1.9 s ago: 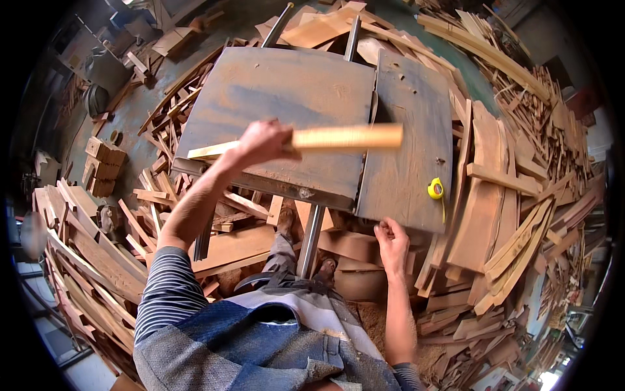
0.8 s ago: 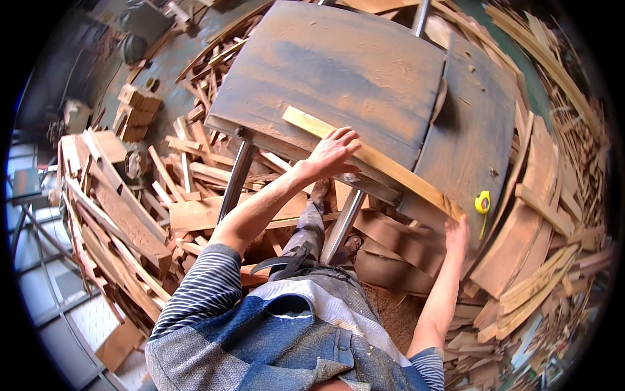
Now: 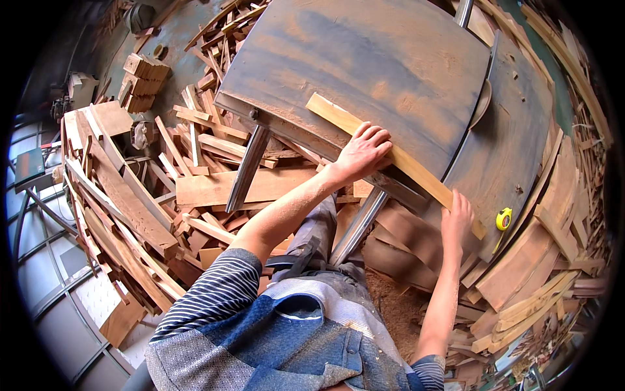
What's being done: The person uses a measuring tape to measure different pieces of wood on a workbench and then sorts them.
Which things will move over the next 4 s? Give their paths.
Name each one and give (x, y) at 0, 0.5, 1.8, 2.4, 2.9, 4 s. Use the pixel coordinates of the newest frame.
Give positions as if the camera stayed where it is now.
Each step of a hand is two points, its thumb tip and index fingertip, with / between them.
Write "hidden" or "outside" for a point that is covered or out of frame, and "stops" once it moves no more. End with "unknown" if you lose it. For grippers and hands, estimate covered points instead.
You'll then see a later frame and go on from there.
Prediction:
short pale wooden plank: (398, 158) (401, 181) (381, 180) (383, 172) (400, 172) (435, 102)
grey sliding saw table: (361, 83) (361, 83) (361, 83) (361, 83) (393, 79) (406, 27)
left hand: (388, 163)/(388, 148) (387, 187)/(393, 177) (377, 182)/(380, 164) (373, 184)/(376, 156) (371, 168)/(371, 141) (407, 94)/(403, 71)
right hand: (446, 209)/(456, 190) (456, 230)/(463, 209) (447, 226)/(454, 207) (440, 217)/(447, 198) (420, 258)/(429, 250) (382, 285)/(387, 280)

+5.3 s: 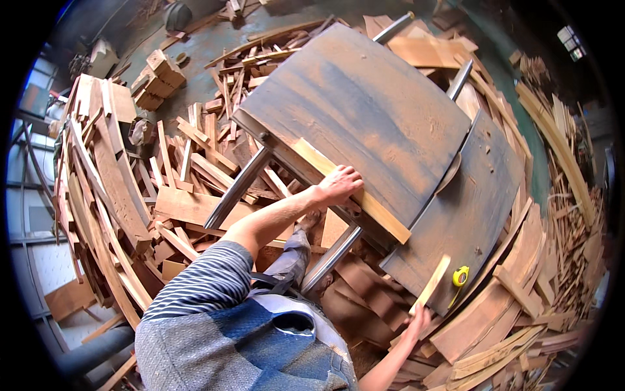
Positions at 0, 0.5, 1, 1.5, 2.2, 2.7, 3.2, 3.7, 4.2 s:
short pale wooden plank: (353, 192) (344, 182) (430, 266) (402, 358) (306, 344) outside hidden hidden hidden
long plank with rough bark edge: (493, 354) (493, 354) (493, 354) (493, 354) (493, 354) (493, 354) (496, 366) outside (406, 384)
small knotty wood offcut: (431, 283) (373, 49) hidden hidden hidden hidden hidden hidden hidden
left hand: (356, 210)/(359, 185) (332, 180)/(344, 173) (414, 300)/(411, 287) (375, 373)/(382, 362) (324, 332)/(328, 322) (326, 315)/(328, 306) (333, 313)/(333, 304) (374, 344)/(375, 340) (402, 374)/(394, 371)
right hand: (421, 304)/(417, 308) (331, 270)/(374, 238) (346, 311)/(360, 296) (339, 365)/(340, 355) (292, 339)/(284, 337) (406, 389)/outside (462, 360)/(454, 359) (330, 384)/(337, 383) (233, 342)/(241, 346)

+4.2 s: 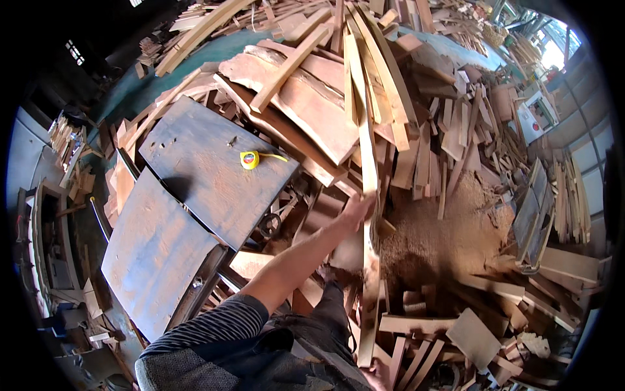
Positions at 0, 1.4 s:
long plank with rough bark edge: (370, 191) (223, 265)
left hand: (374, 190)/(373, 199) (187, 288)/(192, 284)
right hand: (361, 370)/(369, 360) (247, 244)/(228, 227)

